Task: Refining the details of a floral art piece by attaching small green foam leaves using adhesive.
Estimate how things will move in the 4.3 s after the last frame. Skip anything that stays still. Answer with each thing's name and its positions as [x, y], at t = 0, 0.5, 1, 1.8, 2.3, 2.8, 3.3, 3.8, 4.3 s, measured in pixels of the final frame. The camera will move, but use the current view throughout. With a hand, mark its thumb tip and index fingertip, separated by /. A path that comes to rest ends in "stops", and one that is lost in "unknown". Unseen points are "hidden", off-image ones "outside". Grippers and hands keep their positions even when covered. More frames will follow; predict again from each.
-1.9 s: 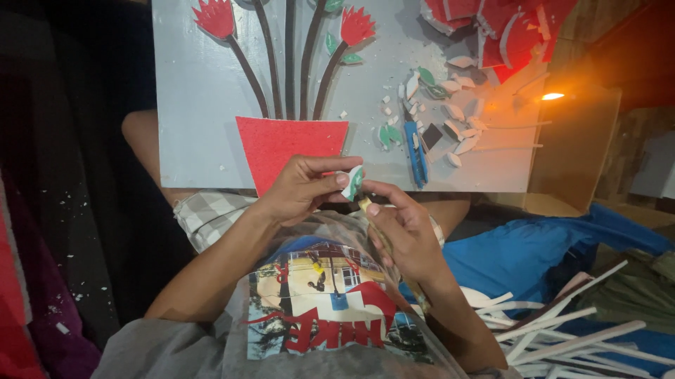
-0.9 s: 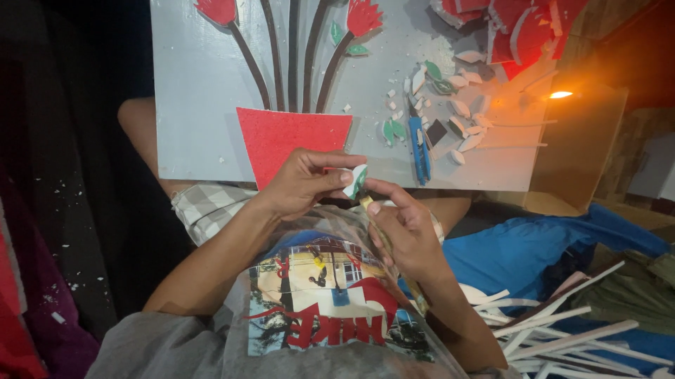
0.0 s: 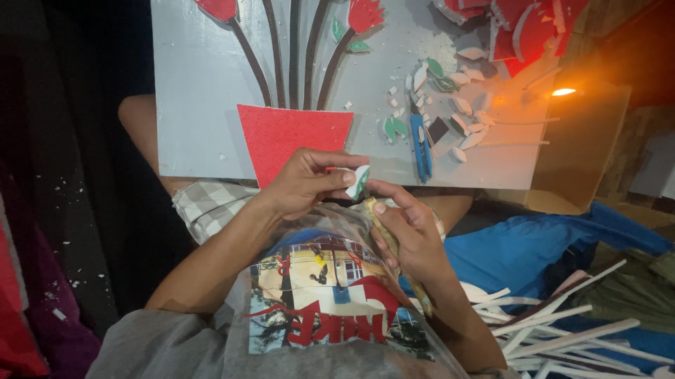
green foam leaf: [360, 183] [359, 183] [358, 186] [358, 187] [358, 187] [358, 181] [339, 139] [313, 74] [308, 87]
wooden-handled blade tool: [397, 251] [396, 251] [401, 253] [399, 252] [399, 254] [420, 240] [390, 175] [406, 155] [409, 157]
left hand: [349, 180]/[357, 161] [350, 179]/[358, 160] [349, 181]/[358, 163] [349, 183]/[359, 166] [350, 185]/[357, 165] [350, 175]/[361, 158] [339, 144]/[334, 122] [317, 81]/[309, 55] [313, 97]/[304, 81]
right hand: [382, 208]/[367, 184] [377, 209]/[366, 184] [385, 210]/[369, 187] [384, 209]/[369, 187] [378, 212]/[367, 187] [411, 199]/[397, 174] [384, 175]/[390, 159] [379, 147]/[375, 137] [387, 146]/[388, 139]

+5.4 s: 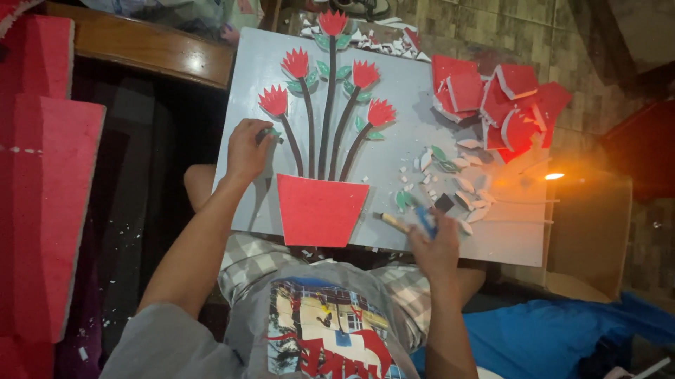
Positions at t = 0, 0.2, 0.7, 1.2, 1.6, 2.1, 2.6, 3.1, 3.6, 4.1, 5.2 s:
green foam leaf: [274, 134] [276, 133] [275, 135] [366, 167] [377, 173] hidden hidden hidden hidden hidden [271, 135]
blue utility knife: [424, 218] [413, 230] [441, 225] [396, 211] [407, 209] [396, 208] [394, 206] [395, 205] [395, 202] [391, 202] [369, 220]
left hand: [272, 137]/[273, 127] [275, 135]/[276, 126] [274, 139]/[272, 130] [366, 169]/[370, 159] [375, 174]/[380, 168] [377, 176]/[378, 174] [376, 175]/[378, 174] [373, 175]/[377, 175] [375, 175]/[376, 177] [376, 175]/[377, 177] [273, 142]/[274, 131]
right hand: [411, 229]/[431, 211] [407, 242]/[418, 224] [432, 232]/[445, 221] [401, 217]/[397, 207] [410, 223]/[411, 207] [390, 221]/[399, 198] [388, 223]/[397, 200] [389, 222]/[396, 198] [389, 223]/[395, 199] [386, 221]/[393, 197] [379, 226]/[390, 213]

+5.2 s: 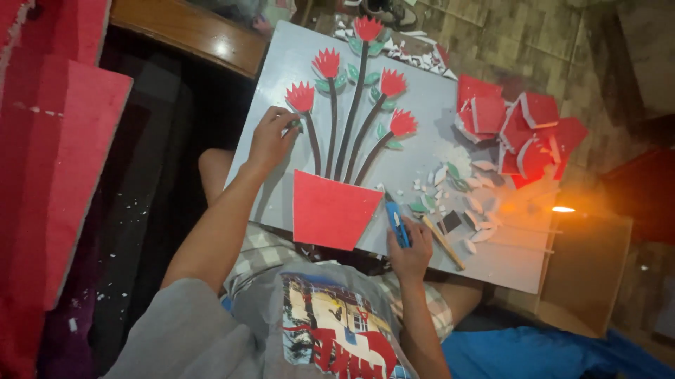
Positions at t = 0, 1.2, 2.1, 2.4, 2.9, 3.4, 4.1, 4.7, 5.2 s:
green foam leaf: [417, 207] [417, 207] [361, 182] [347, 182] [366, 194] [380, 205] [379, 216] stops
wooden-handled blade tool: [442, 241] [442, 241] [442, 226] [424, 217] [432, 226] [395, 264] [392, 267] stops
blue utility knife: [397, 221] [474, 230] [462, 233] stops
left hand: [297, 131]/[299, 121] [410, 211]/[410, 210] [371, 193]/[370, 174] [349, 192]/[341, 166] [360, 197]/[368, 173] [376, 208]/[382, 182] [375, 216]/[384, 195] [374, 220]/[383, 201] [372, 221]/[382, 201]
right hand: [390, 229]/[402, 217] [465, 233]/[479, 224] [443, 225]/[448, 218] [430, 204]/[431, 197] [443, 212]/[442, 203] [398, 239]/[400, 222] [392, 241]/[392, 216] stops

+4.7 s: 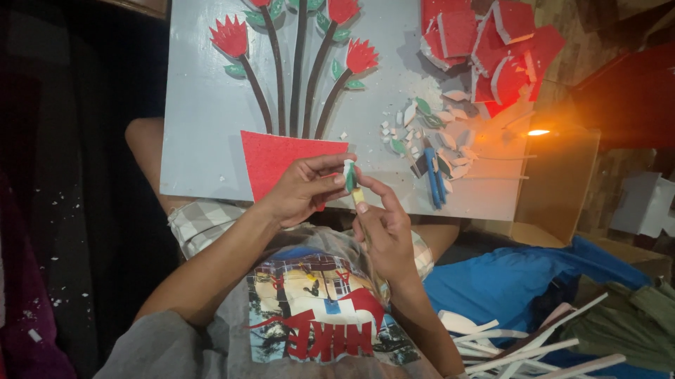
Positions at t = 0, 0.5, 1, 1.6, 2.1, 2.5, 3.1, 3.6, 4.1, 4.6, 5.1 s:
wooden-handled blade tool: [366, 232] [366, 235] [364, 238] [363, 243] [365, 248] [370, 253] [373, 249] [372, 249] [371, 250] [370, 252] [374, 260]
left hand: [342, 181]/[349, 157] [340, 182]/[348, 157] [340, 183]/[348, 159] [341, 184]/[346, 163] [340, 184]/[347, 163] [340, 187]/[348, 166] [343, 191]/[351, 171] [343, 192]/[350, 171] [342, 193]/[348, 172] [341, 189]/[348, 170] [344, 188]/[353, 168]
right hand: [364, 203]/[360, 176] [362, 206]/[359, 179] [359, 209]/[353, 183] [358, 214]/[354, 184] [359, 219]/[354, 184] [363, 223]/[357, 186] [368, 214]/[363, 178] [366, 214]/[362, 179] [364, 217]/[362, 180] [362, 221]/[360, 178] [368, 230]/[366, 188]

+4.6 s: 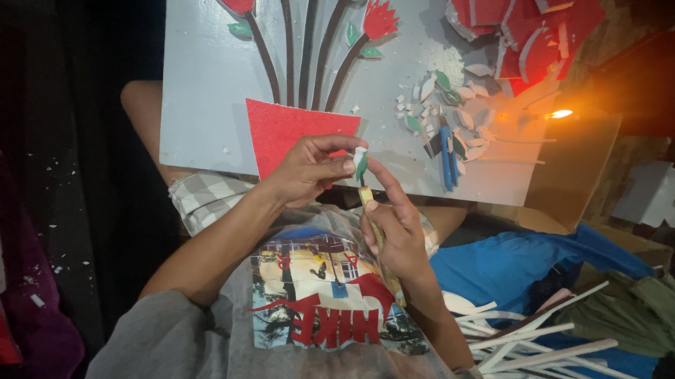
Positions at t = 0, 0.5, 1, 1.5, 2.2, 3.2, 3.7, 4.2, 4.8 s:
green foam leaf: [361, 163] [364, 164] [361, 171] [362, 173] stops
wooden-handled blade tool: [379, 238] [382, 246] [389, 236] [386, 237] [385, 241] stops
left hand: [349, 169]/[357, 148] [353, 167]/[362, 146] [350, 168]/[366, 150] [353, 173]/[368, 153] [352, 175]/[365, 155] [353, 175]/[364, 155] [352, 173]/[364, 154] [353, 171]/[368, 152] [356, 177]/[370, 156]
right hand: [371, 205]/[370, 158] [377, 215]/[376, 169] [391, 192]/[373, 171] [387, 193]/[370, 175] [385, 197]/[370, 175] [380, 202]/[371, 171] [381, 205]/[370, 171] [394, 197]/[385, 179] [388, 199]/[381, 184]

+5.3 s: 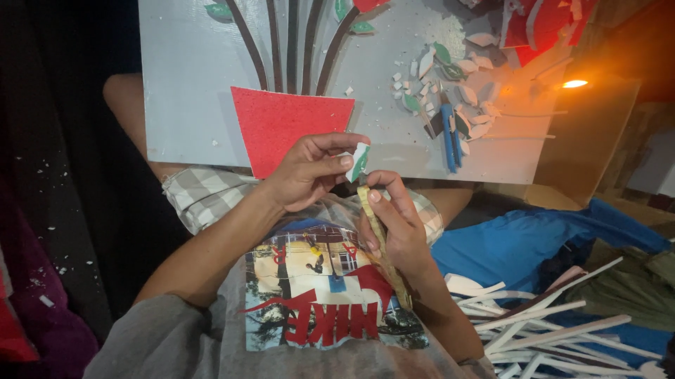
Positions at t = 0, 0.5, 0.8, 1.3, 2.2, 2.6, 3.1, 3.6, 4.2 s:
green foam leaf: [359, 162] [359, 161] [355, 158] [358, 164] [353, 161] [367, 149] [364, 143] [360, 155] [360, 159]
wooden-handled blade tool: [381, 239] [382, 241] [381, 217] [378, 212] [379, 214] [392, 198] [400, 189] [399, 217] [402, 219]
left hand: [350, 163]/[362, 141] [349, 163]/[360, 141] [346, 160]/[350, 139] [350, 164]/[354, 146] [347, 164]/[351, 143] [358, 153]/[360, 139] [356, 150]/[349, 141] [355, 159]/[363, 132] [355, 164]/[364, 137]
right hand: [376, 194]/[368, 179] [377, 194]/[368, 180] [374, 204]/[376, 179] [372, 197]/[374, 178] [375, 204]/[375, 183] [408, 173]/[397, 156] [404, 163]/[396, 147] [399, 179]/[381, 164] [400, 179]/[382, 166]

